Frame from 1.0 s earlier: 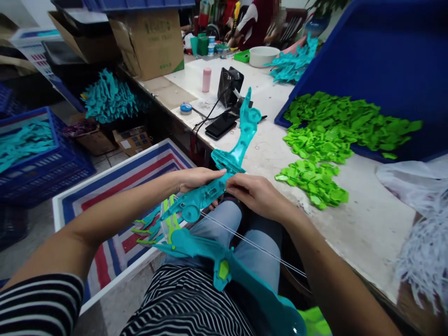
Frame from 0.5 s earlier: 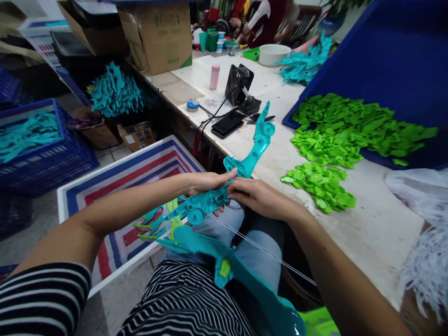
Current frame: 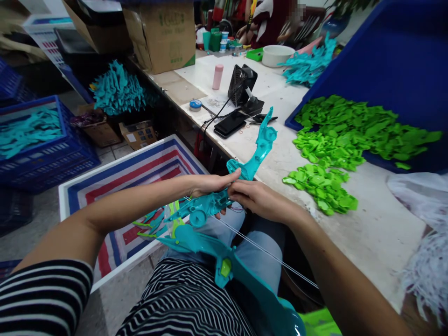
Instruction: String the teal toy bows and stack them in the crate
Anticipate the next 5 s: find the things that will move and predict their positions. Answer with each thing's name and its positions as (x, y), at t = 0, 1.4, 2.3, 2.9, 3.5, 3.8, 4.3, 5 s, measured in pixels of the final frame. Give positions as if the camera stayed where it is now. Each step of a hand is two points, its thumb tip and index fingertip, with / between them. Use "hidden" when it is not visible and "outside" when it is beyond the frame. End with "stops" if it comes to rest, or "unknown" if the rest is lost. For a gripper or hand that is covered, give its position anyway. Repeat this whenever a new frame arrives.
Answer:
teal plastic bow body shell: (237, 175) (163, 114) (170, 147) (182, 151) (198, 85) (216, 83) (217, 91) (209, 100)
strung teal and green toy bow: (225, 264) (225, 264) (225, 264) (225, 264) (225, 264) (225, 264) (225, 264) (214, 246)
left hand: (250, 176)/(238, 193) (176, 142)/(171, 143) (166, 148)/(175, 169) (191, 159)/(189, 165) (200, 99)/(193, 95) (212, 99)/(210, 93) (204, 92)/(203, 90) (207, 249)/(219, 226)
right hand: (230, 194)/(231, 202) (218, 187)/(217, 189) (247, 100)/(240, 102) (192, 160)/(181, 145) (257, 171)/(258, 163) (253, 173)/(257, 162) (252, 169)/(254, 160) (267, 263)/(267, 252)

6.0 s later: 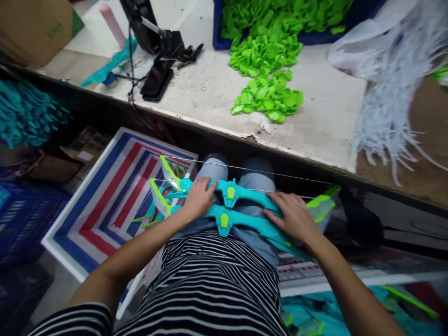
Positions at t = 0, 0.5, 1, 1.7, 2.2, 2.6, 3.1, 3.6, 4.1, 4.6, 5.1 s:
strung teal and green toy bow: (230, 192) (228, 190) (229, 178) (222, 182) (216, 194) (217, 206) (214, 224) (133, 231) (133, 202) (151, 192) (154, 194)
strung teal and green toy bow: (224, 219) (222, 219) (219, 196) (214, 221) (206, 229) (205, 227) (202, 232) (133, 239) (136, 203) (152, 192) (155, 195)
left hand: (214, 198)/(218, 183) (212, 224)/(223, 205) (212, 209)/(214, 203) (204, 219)/(222, 205) (205, 210)/(211, 197) (204, 216)/(220, 190) (195, 220)/(203, 212) (121, 236)/(126, 228) (129, 207)/(128, 205) (148, 194)/(146, 194) (151, 196)/(149, 195)
right hand: (264, 208)/(264, 194) (252, 200)/(253, 187) (256, 186)/(246, 178) (252, 196)/(246, 181) (244, 205)/(240, 189) (246, 219)/(242, 203) (241, 239)/(237, 224) (188, 151)/(186, 147) (152, 146)/(147, 138) (156, 144)/(152, 135) (159, 145)/(154, 134)

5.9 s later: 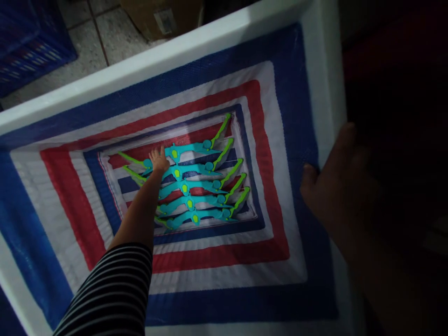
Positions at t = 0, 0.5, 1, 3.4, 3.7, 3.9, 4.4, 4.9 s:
left hand: (168, 159)/(164, 148) (191, 168)/(182, 161) outside/(251, 320) outside outside outside outside unknown
right hand: (301, 169)/(344, 125) (306, 164)/(335, 126) outside/(307, 320) outside outside outside outside unknown

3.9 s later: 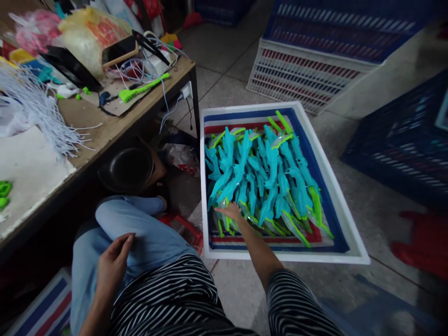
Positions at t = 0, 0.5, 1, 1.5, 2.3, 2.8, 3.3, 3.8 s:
teal and green toy bow: hidden (214, 160) (136, 190) (73, 253) (70, 248) (81, 236) (82, 232) (82, 231)
teal and green toy bow: hidden (229, 170) (168, 188) (129, 241) (127, 237) (141, 241) (146, 240) (146, 240)
teal and green toy bow: (239, 171) (234, 165) (165, 202) (126, 272) (127, 276) stops
left hand: (133, 238)/(135, 236) (186, 221)/(184, 211) (36, 316)/(66, 280) outside outside/(5, 324) (92, 229)/(87, 222) (94, 228)/(80, 217) (87, 233)/(75, 225)
right hand: (217, 208)/(228, 201) (202, 205)/(205, 200) outside/(39, 298) (135, 277)/(114, 266) (93, 273)/(87, 258) (116, 262)/(98, 259) (0, 181)/(6, 170) (28, 178)/(40, 178)

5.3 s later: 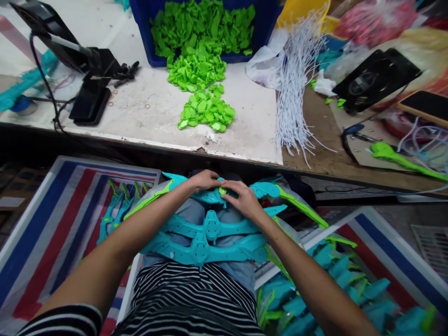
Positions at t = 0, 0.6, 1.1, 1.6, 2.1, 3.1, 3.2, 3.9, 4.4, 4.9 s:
teal and green toy bow: (218, 192) (219, 189) (222, 189) (221, 193) (223, 192) (224, 194) (222, 194) (222, 193) (221, 191) (212, 183)
small green plastic cap: hidden hidden hidden hidden hidden (240, 157) (228, 186) (222, 199) (219, 197) (213, 180)
left hand: (227, 184)/(222, 185) (223, 184)/(221, 180) (216, 197)/(223, 183) (224, 197)/(220, 191) (226, 193)/(218, 190) (232, 184)/(218, 189) (232, 182)/(216, 189) (226, 195)/(216, 189) (220, 197)/(222, 184) (209, 191)/(221, 187)
right hand: (220, 194)/(219, 186) (220, 190)/(224, 178) (222, 237)/(225, 237) (307, 157)/(305, 161) (221, 134)/(217, 130) (237, 162)/(236, 157) (229, 188)/(226, 182) (219, 198)/(226, 179) (237, 218)/(238, 209) (311, 164)/(307, 163)

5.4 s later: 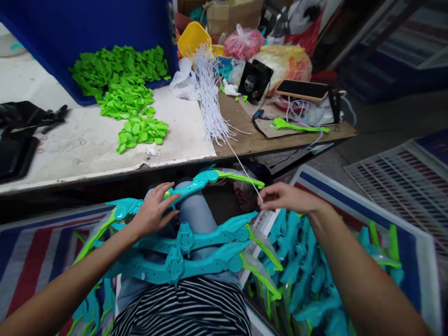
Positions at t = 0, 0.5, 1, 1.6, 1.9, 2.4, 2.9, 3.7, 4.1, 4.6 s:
teal and green toy bow: (168, 195) (165, 195) (165, 195) (168, 195) (166, 195) (174, 194) (180, 193) (178, 192) (175, 196) (158, 199)
white bow string: (244, 169) (264, 156) (261, 157) (172, 199) (166, 221) (157, 222) (126, 207) (128, 206) (123, 213) (81, 209)
left hand: (176, 208)/(181, 196) (247, 195)/(249, 197) (263, 196)/(264, 197) (73, 197)/(75, 208) (108, 224)/(114, 222) (116, 219)/(132, 222) (58, 189)/(72, 190) (63, 184)/(72, 189) (57, 190)/(70, 189) (51, 201)/(69, 198)
right hand: (255, 202)/(257, 200) (270, 186)/(267, 187) (260, 188)/(258, 187) (258, 197)/(273, 176) (226, 187)/(224, 175) (158, 199)/(148, 191) (161, 194)/(157, 188) (161, 196)/(155, 190) (163, 200)/(157, 195) (51, 196)/(66, 196)

